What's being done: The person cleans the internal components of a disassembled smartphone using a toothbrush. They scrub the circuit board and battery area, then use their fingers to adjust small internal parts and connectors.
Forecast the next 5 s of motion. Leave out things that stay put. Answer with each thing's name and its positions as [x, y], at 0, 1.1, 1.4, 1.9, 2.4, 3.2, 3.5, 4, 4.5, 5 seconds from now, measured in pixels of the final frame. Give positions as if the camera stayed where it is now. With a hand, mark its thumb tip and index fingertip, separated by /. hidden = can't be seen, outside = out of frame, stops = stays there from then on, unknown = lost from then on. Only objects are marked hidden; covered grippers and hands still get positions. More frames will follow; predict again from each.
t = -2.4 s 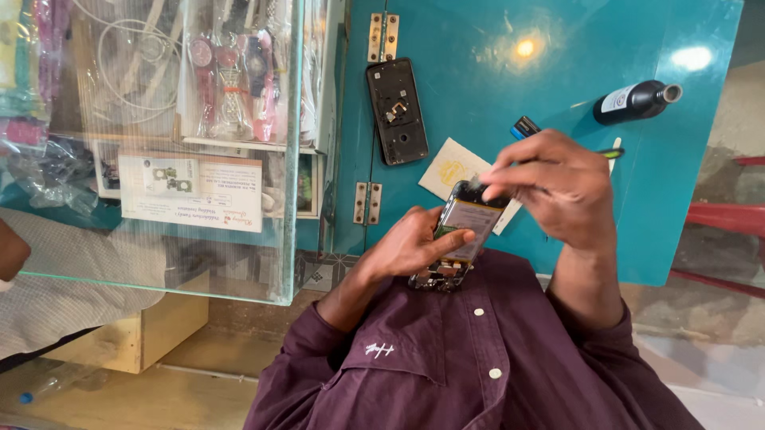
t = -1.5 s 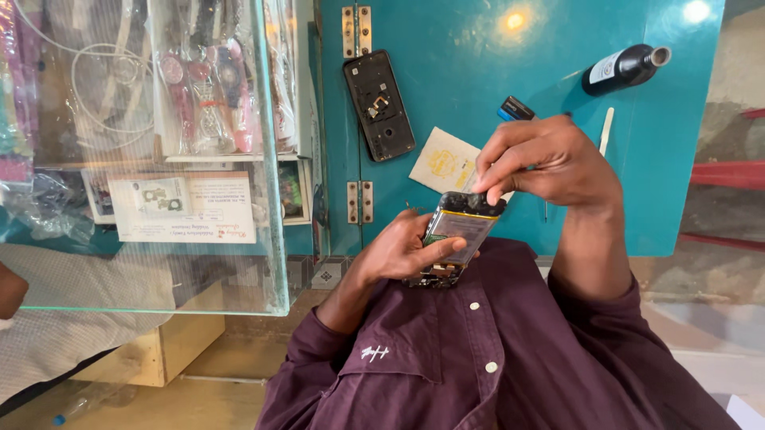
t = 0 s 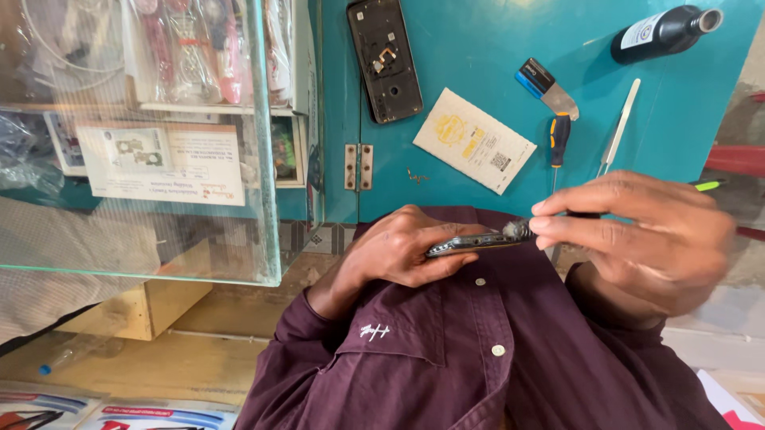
disassembled smartphone with exposed battery: [476, 242] [465, 234] [456, 219] [445, 220] [440, 218] [461, 223] stops
black and green toothbrush: [610, 211] [630, 219] [594, 206] [535, 208] [530, 207] [574, 202] [540, 208] [540, 210] [549, 207] [553, 207]
left hand: [467, 261]/[482, 232] [456, 253]/[466, 224] [450, 247]/[456, 211] [458, 230]/[449, 219] [457, 227]/[448, 218] [468, 237]/[455, 226] stops
right hand: [572, 229]/[551, 215] [575, 231]/[566, 215] [550, 198]/[560, 187] [490, 214]/[481, 204] [482, 210]/[472, 208] [532, 198]/[539, 190] [489, 221]/[493, 206] [491, 216]/[493, 202] [503, 210]/[503, 201] [507, 204]/[504, 196]

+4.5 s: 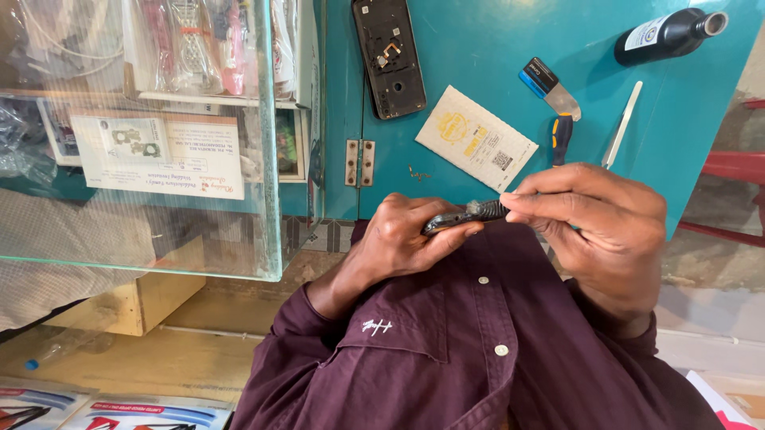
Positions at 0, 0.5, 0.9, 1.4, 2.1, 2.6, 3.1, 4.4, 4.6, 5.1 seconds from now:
disassembled smartphone with exposed battery: [460, 217] [460, 218] [460, 218] [457, 217] [448, 209] [453, 213] [439, 208] [445, 210] [450, 219] [446, 219]
black and green toothbrush: [559, 203] [564, 203] [567, 202] [557, 205] [541, 203] [554, 207] [600, 192] [603, 195] [565, 206] [542, 208]
left hand: [473, 233]/[459, 219] [473, 233]/[459, 224] [474, 233]/[461, 222] [473, 234]/[459, 222] [465, 220]/[458, 211] [469, 224]/[456, 222] [446, 215]/[435, 212] [450, 218]/[437, 215] [460, 231]/[445, 220] [459, 233]/[447, 222]
right hand: [512, 205]/[513, 195] [516, 199]/[515, 190] [524, 201]/[521, 191] [511, 208]/[506, 199] [490, 209]/[494, 201] [496, 205]/[494, 196] [561, 176]/[561, 165] [556, 188]/[556, 168] [522, 203]/[522, 185] [494, 216]/[484, 199]

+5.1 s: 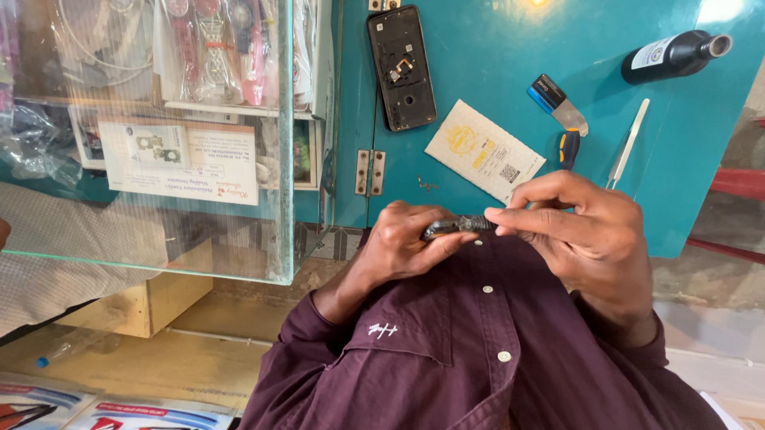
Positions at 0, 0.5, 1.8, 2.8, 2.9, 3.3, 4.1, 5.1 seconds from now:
disassembled smartphone with exposed battery: [454, 226] [448, 223] [508, 281] [502, 258] [517, 283] [539, 281] [487, 226] [475, 207]
black and green toothbrush: [547, 215] [540, 217] [588, 204] [559, 179] [556, 179] [559, 182] [581, 206] [568, 194]
left hand: [467, 239]/[455, 228] [465, 233]/[457, 226] [521, 311]/[509, 249] [523, 284]/[507, 229] [498, 293]/[507, 247] [541, 350]/[563, 342] [496, 236]/[478, 222] [490, 219]/[476, 206]
right hand: [501, 222]/[491, 206] [486, 226]/[477, 214] [556, 197]/[564, 184] [525, 167]/[529, 150] [523, 168]/[526, 152] [528, 172]/[529, 157] [547, 188]/[553, 178] [518, 196]/[525, 175]

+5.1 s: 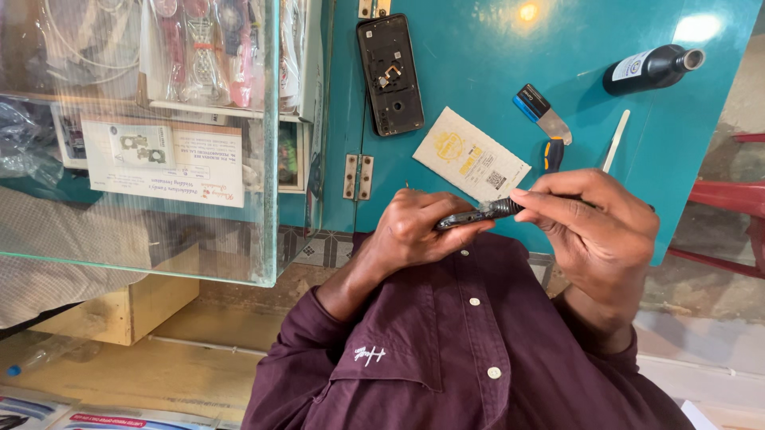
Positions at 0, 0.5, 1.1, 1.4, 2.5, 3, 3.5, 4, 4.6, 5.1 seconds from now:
disassembled smartphone with exposed battery: [470, 216] [469, 216] [465, 214] [463, 214] [458, 207] [460, 205] [458, 206] [461, 201] [466, 186] [466, 186]
black and green toothbrush: [564, 205] [562, 204] [556, 201] [555, 201] [544, 208] [565, 200] [544, 202] [552, 193] [550, 201] [526, 193]
left hand: [486, 229]/[471, 215] [484, 230]/[469, 213] [483, 226]/[465, 213] [483, 225]/[466, 212] [480, 219]/[461, 218] [475, 217]/[462, 209] [480, 220]/[461, 213] [475, 209]/[463, 201] [468, 196]/[457, 183] [470, 194]/[458, 183]
right hand: [514, 207]/[522, 186] [506, 207]/[513, 185] [503, 204]/[508, 183] [502, 206]/[506, 185] [505, 210]/[497, 192] [523, 198]/[522, 184] [509, 200]/[499, 180] [518, 191]/[517, 172] [513, 199]/[510, 180] [492, 189]/[490, 173]

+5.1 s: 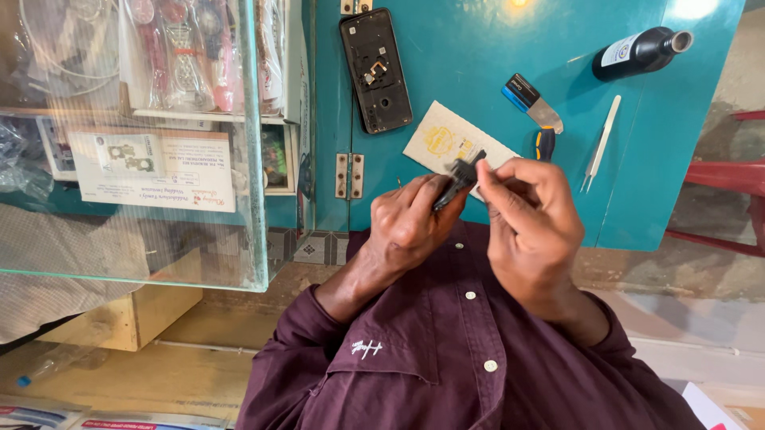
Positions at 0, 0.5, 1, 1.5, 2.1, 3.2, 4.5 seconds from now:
disassembled smartphone with exposed battery: [457, 183] [453, 195] [454, 200] [455, 202] [455, 202] [452, 209] [451, 209]
black and green toothbrush: [516, 188] [557, 180] [568, 181] [576, 181] [566, 183] [545, 191] [553, 187]
left hand: [461, 190]/[448, 180] [471, 205]/[450, 208] [471, 210]/[449, 207] [469, 210]/[450, 204] [472, 212]/[448, 207] [465, 216]/[451, 210] [463, 215]/[441, 217]
right hand: [483, 185]/[479, 168] [507, 185]/[515, 168] [524, 184]/[515, 173] [528, 182]/[505, 173] [517, 185]/[505, 175] [503, 191]/[485, 176] [505, 198]/[499, 182]

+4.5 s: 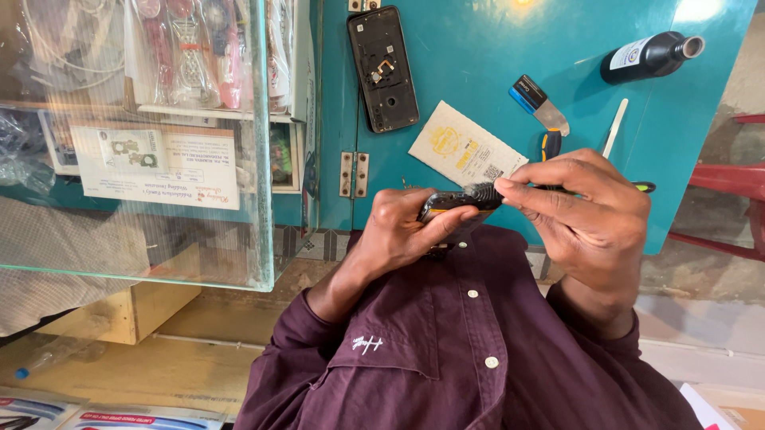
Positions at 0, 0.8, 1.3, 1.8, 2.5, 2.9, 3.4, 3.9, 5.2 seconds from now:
disassembled smartphone with exposed battery: [454, 209] [455, 212] [453, 215] [455, 216] [461, 222] [446, 221] [430, 221] [425, 223] [450, 209]
black and green toothbrush: [558, 189] [559, 187] [560, 191] [559, 186] [596, 178] [539, 190] [542, 189] [516, 209] [529, 194]
left hand: [466, 215]/[444, 216] [465, 216]/[450, 213] [466, 217]/[454, 210] [464, 214]/[456, 204] [467, 219]/[455, 209] [455, 209]/[448, 200] [431, 191]/[433, 186] [418, 171]/[433, 174] [468, 217]/[453, 211]
right hand: [509, 199]/[505, 183] [509, 201]/[503, 187] [513, 194]/[502, 183] [509, 192]/[497, 181] [541, 192]/[519, 179] [503, 201]/[489, 187] [497, 191]/[488, 188] [489, 216]/[473, 212] [497, 199]/[469, 187]

